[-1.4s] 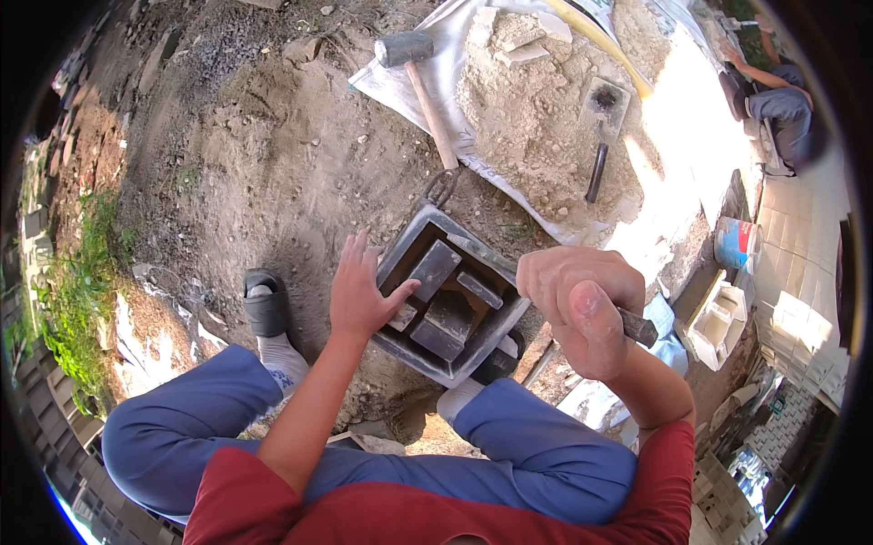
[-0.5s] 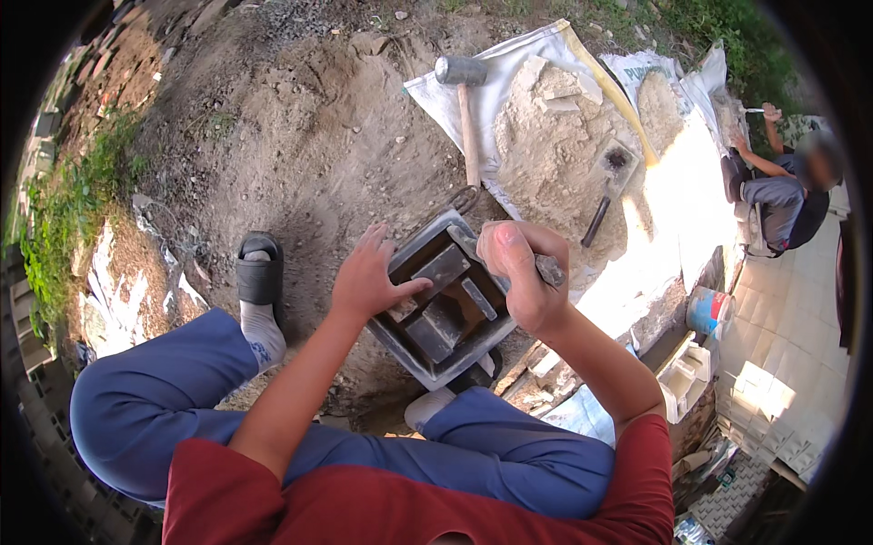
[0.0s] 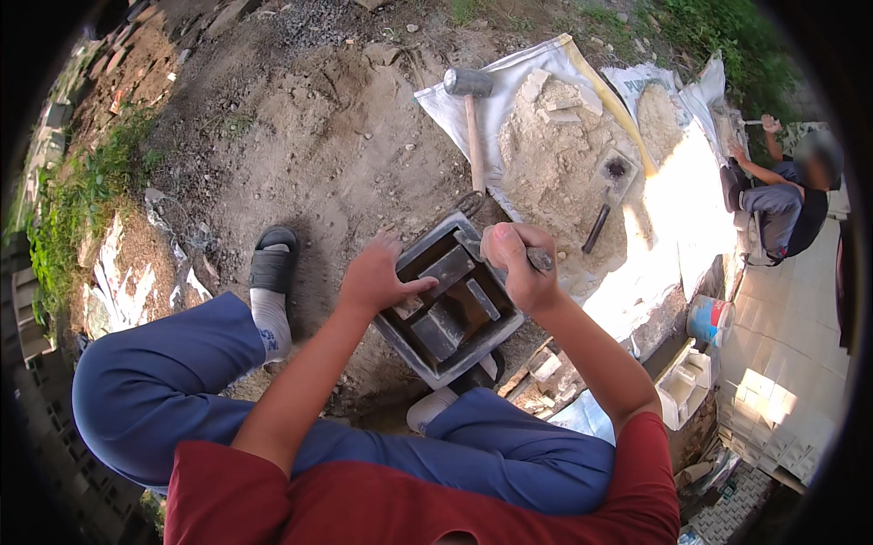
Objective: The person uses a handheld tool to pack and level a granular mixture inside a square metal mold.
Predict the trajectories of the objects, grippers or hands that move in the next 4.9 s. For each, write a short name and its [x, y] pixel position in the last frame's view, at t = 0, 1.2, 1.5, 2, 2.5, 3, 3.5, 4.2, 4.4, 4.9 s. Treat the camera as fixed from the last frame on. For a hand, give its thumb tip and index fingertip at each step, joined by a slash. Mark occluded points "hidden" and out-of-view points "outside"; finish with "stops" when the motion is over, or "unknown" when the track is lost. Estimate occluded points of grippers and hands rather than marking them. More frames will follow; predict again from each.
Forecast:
metal scraper with dark handle: [502, 251] [504, 249] [517, 262] [526, 271] [537, 286] [532, 285] [520, 267] [517, 254] [503, 255] [500, 261]
right hand: [502, 230]/[505, 264] [493, 227]/[498, 257] [499, 238]/[502, 263] [514, 258]/[516, 280] [513, 276]/[515, 289] [518, 273]/[526, 290] [508, 249]/[516, 273] [499, 226]/[510, 261] [492, 231]/[499, 259] [483, 241]/[493, 270]

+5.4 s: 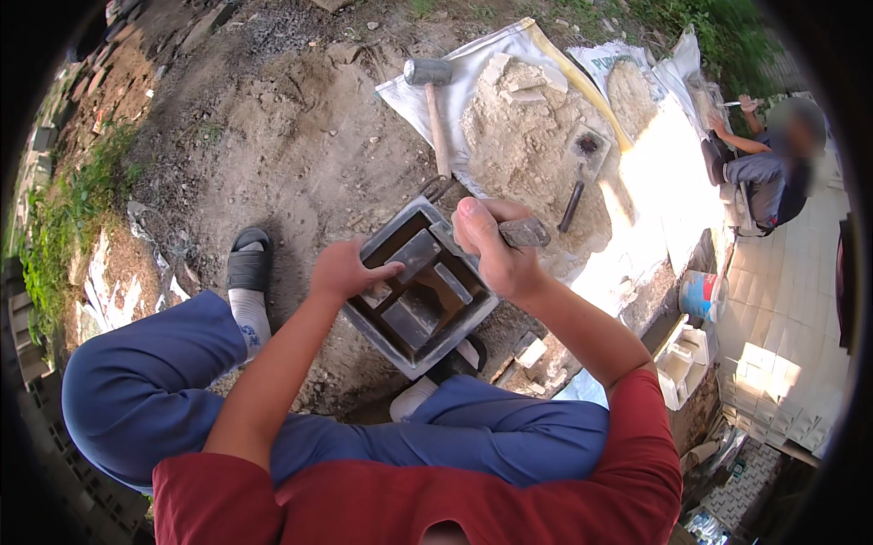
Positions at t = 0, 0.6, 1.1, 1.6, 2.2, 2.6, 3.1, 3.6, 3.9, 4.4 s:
metal scraper with dark handle: [488, 234] [464, 240] [473, 243] [471, 260] [471, 243] [465, 232] [466, 224] [440, 229] [427, 237] [446, 226]
right hand: [465, 202]/[475, 246] [435, 226]/[440, 236] [438, 252]/[436, 246] [448, 246]/[462, 265] [450, 224]/[464, 251] [449, 212]/[462, 240] [447, 199]/[466, 231] [465, 244]/[474, 233] [470, 261]/[465, 236] [463, 246]/[495, 230]

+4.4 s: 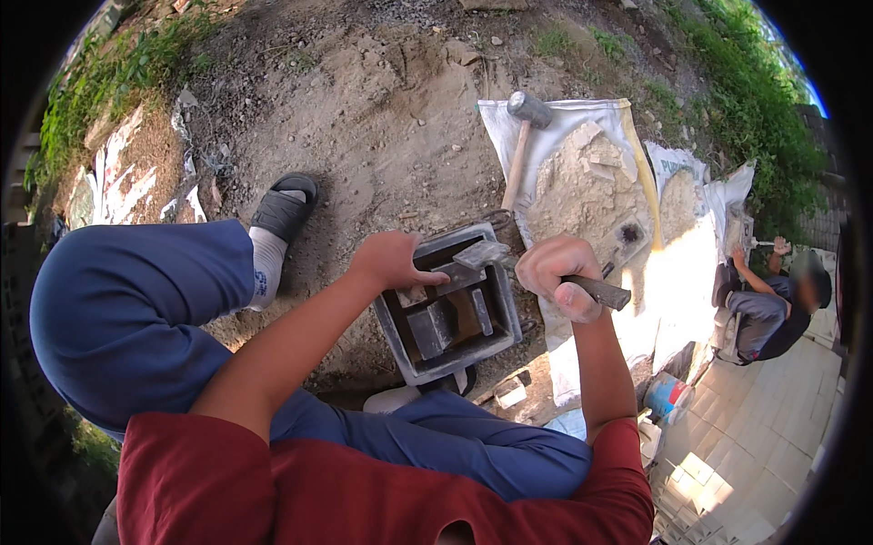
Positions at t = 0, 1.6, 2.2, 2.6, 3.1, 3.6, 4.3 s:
metal scraper with dark handle: [542, 272] [513, 268] [515, 269] [516, 264] stops
right hand: [564, 300]/[570, 290] [490, 263]/[511, 276] [497, 268]/[502, 276] [502, 265]/[515, 273] [497, 264]/[512, 276] [496, 252]/[518, 270] [491, 247]/[506, 264]

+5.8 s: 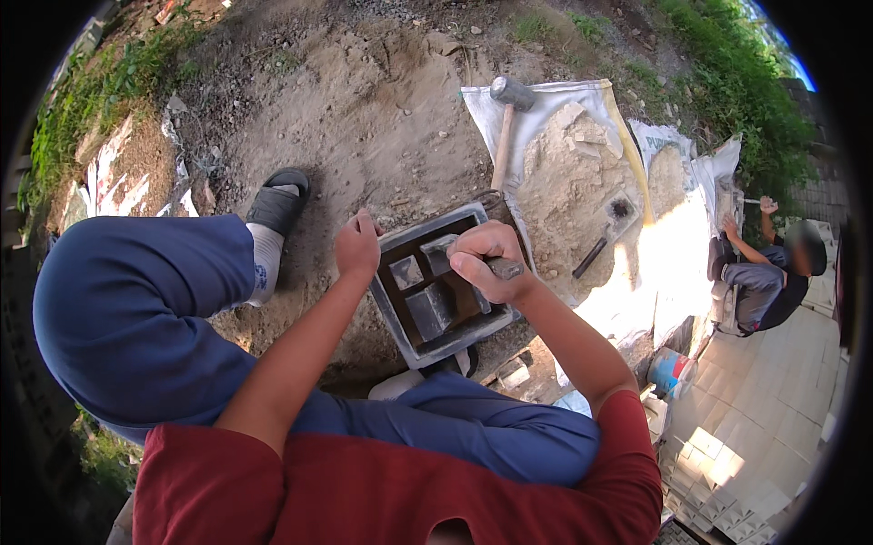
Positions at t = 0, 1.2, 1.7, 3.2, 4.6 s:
metal scraper with dark handle: [472, 259] [430, 279] [420, 272] [434, 284] [453, 260]
left hand: [364, 211]/[377, 234] [340, 209]/[380, 224] [333, 211]/[379, 224] [338, 207]/[376, 224] [344, 207]/[378, 225]
right hand: [457, 260]/[474, 270] [406, 288]/[437, 294] [396, 278]/[423, 292] [401, 300]/[434, 299] [482, 270]/[488, 268]

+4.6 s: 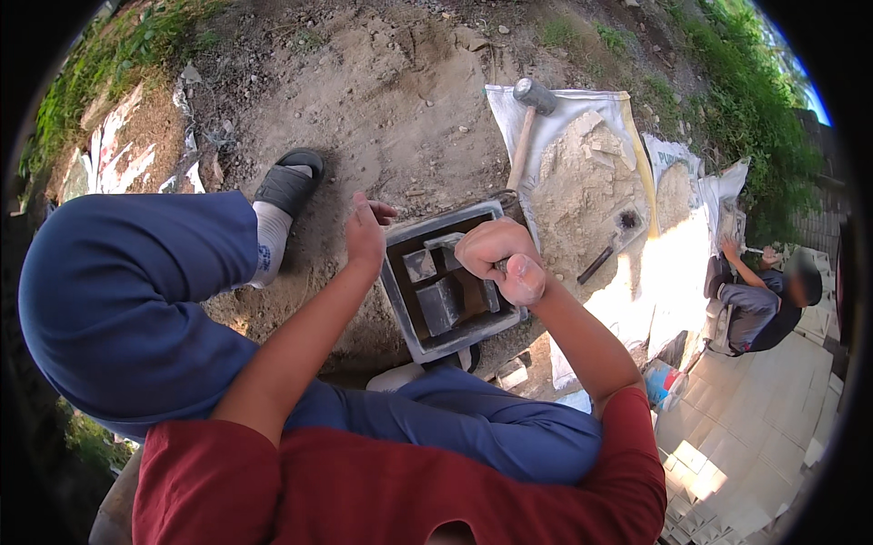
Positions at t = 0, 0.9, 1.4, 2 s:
metal scraper with dark handle: [480, 256] [501, 249] [503, 253] [523, 243]
right hand: [514, 269]/[510, 267] [563, 257]/[542, 265] [552, 272]/[533, 267] [586, 257]/[559, 261]

